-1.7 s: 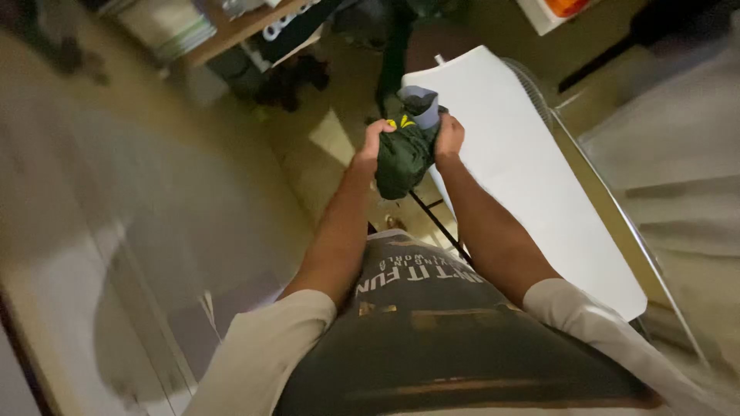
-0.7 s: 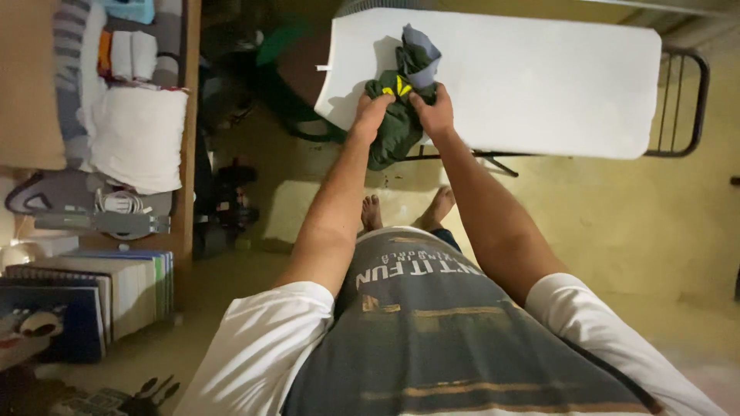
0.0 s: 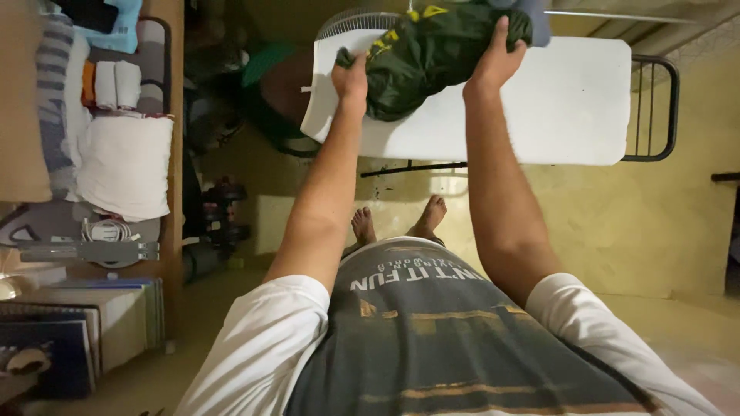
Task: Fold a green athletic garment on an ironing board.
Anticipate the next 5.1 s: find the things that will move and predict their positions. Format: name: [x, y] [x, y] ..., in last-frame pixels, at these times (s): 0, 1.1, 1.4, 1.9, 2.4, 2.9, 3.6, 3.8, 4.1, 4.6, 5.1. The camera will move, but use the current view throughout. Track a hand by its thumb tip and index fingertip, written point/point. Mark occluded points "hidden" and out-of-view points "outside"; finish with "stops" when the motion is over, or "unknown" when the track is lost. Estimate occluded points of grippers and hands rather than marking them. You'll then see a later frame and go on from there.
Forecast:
green athletic shorts: [434, 52] [389, 105] [394, 105] [401, 97] [394, 96] [389, 95] [466, 47] [496, 21] [456, 67] [465, 73] [475, 63]
left hand: [363, 51]/[355, 51] [419, 93]/[417, 85] [445, 100]/[423, 88] [457, 112]/[457, 90] [433, 105]/[428, 101] [415, 118]/[415, 104] outside outside [394, 108]/[399, 90] [395, 110]/[387, 114] [394, 68]/[395, 70]
right hand: [508, 20]/[508, 22] [466, 106]/[480, 74] [459, 98]/[459, 91] [465, 87]/[467, 90] [443, 107]/[441, 99] [439, 114]/[436, 99] outside outside [460, 122]/[467, 89] [504, 108]/[507, 94] [523, 95]/[525, 83]

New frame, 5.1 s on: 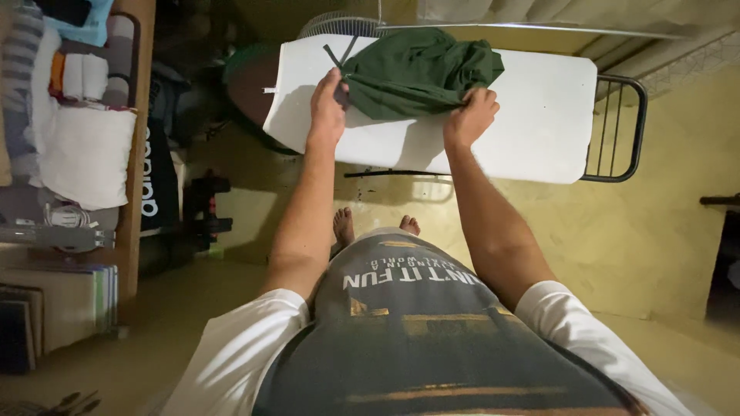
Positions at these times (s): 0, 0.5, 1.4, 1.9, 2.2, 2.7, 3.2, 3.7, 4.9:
green athletic shorts: [419, 73] [415, 86] [419, 83] [446, 17] [427, 83] [428, 88] [434, 80] [434, 80] [410, 108]
left hand: [336, 73]/[342, 75] [352, 112]/[353, 115] [384, 134]/[372, 131] [370, 16]/outside [368, 118]/[358, 121] [364, 119]/[359, 119] [410, 165]/[403, 141] [373, 121]/[378, 81] [338, 108]/[347, 106]
right hand: [469, 107]/[469, 95] [454, 124]/[457, 111] [446, 123]/[463, 116] [504, 22]/[516, 12] [449, 132]/[461, 122] [456, 150]/[459, 140] [388, 139]/[408, 119] [408, 110]/[404, 114] [423, 87]/[411, 72]

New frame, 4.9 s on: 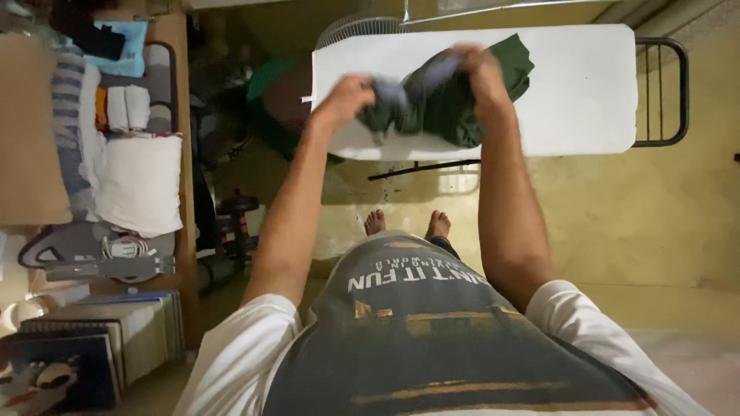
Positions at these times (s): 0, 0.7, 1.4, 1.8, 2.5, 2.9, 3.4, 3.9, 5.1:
green athletic shorts: [449, 98] [474, 82] [465, 83] [468, 88] [466, 84] [467, 83] [449, 81] [478, 40] [441, 82]
left hand: [377, 108]/[384, 105] [390, 79]/[384, 63] [382, 75]/[381, 62] [386, 97]/[390, 81] [391, 82]/[384, 80] [385, 64]/[380, 66] [384, 32]/[380, 33] outside [413, 24]/[400, 14]
right hand: [458, 76]/[444, 62] [421, 72]/[418, 62] [396, 90]/[401, 80] [398, 97]/[400, 90] [396, 86]/[398, 76] [411, 102]/[412, 93] [454, 72]/[460, 41] outside [443, 78]/[434, 69]

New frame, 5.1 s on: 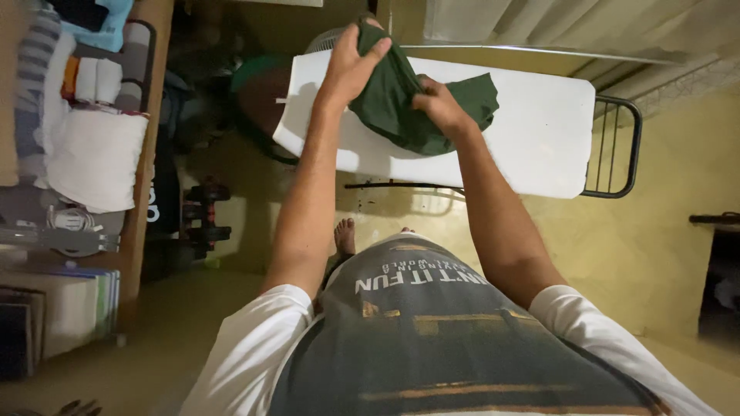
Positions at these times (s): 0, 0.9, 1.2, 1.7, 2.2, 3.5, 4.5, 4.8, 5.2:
green athletic shorts: [410, 104] [462, 29] [439, 99] [439, 101] [444, 99] [445, 95] [453, 101] [450, 109] [454, 111]
left hand: [387, 45]/[378, 34] [364, 55]/[369, 44] [370, 141]/[370, 134] [365, 110]/[362, 120] [366, 124]/[349, 100] [467, 111]/[463, 100] [469, 141]/[468, 139] [460, 156]/[460, 151] [427, 141]/[433, 133]
right hand: [414, 101]/[407, 91] [519, 79]/[535, 51] [466, 147]/[482, 122] [453, 131]/[475, 123] [466, 139]/[478, 126] [554, 117]/[568, 106] [516, 137]/[516, 139] [508, 148]/[510, 154] [511, 142]/[527, 133]

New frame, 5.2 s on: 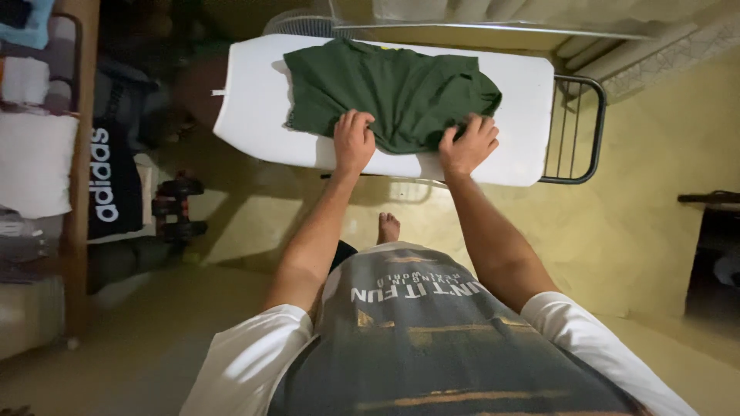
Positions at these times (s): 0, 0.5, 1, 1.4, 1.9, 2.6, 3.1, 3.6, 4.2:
green athletic shorts: [391, 96] [384, 91] [391, 96] [392, 97] [408, 100] [399, 95] [391, 98] [377, 100] [372, 101]
left hand: [365, 129]/[370, 120] [314, 87]/[292, 55] [318, 78]/[317, 66] [319, 93]/[321, 79] [318, 86]/[304, 74] [318, 64]/[323, 73] [290, 65]/[291, 63] [277, 88]/[252, 53] [320, 118]/[326, 92]
right hand: [453, 127]/[468, 116] [371, 105]/[370, 97] [331, 96]/[323, 65] [332, 113]/[326, 94] [330, 112]/[324, 101] [321, 65]/[325, 53] [355, 94]/[358, 85] [345, 111]/[347, 90] [374, 126]/[402, 94]

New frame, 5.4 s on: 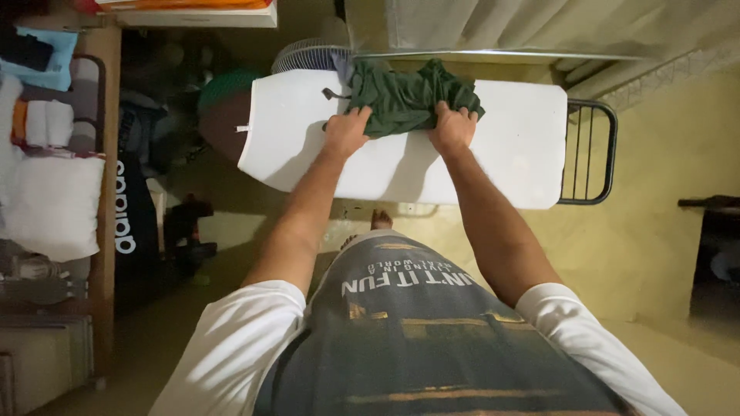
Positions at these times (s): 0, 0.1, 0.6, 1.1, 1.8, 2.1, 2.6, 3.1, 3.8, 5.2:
green athletic shorts: [408, 98] [407, 102] [404, 115] [410, 124] [405, 126] [408, 127] [426, 137] [424, 135] [432, 133] [445, 144]
left hand: [371, 136]/[369, 109] [364, 136]/[370, 109] [348, 149]/[353, 141] [380, 184]/[388, 159] [445, 175]/[437, 163] [443, 174]/[441, 169] [463, 184]/[460, 184] [480, 157]/[486, 146] [491, 158]/[491, 129] [431, 176]/[431, 173]
right hand: [428, 131]/[438, 112] [427, 137]/[437, 118] [447, 173]/[452, 145] [444, 172]/[456, 157] [464, 132]/[482, 125] [462, 141]/[475, 130] [517, 153]/[527, 150] [508, 119]/[515, 103] [542, 112]/[556, 100] [463, 191]/[468, 184]

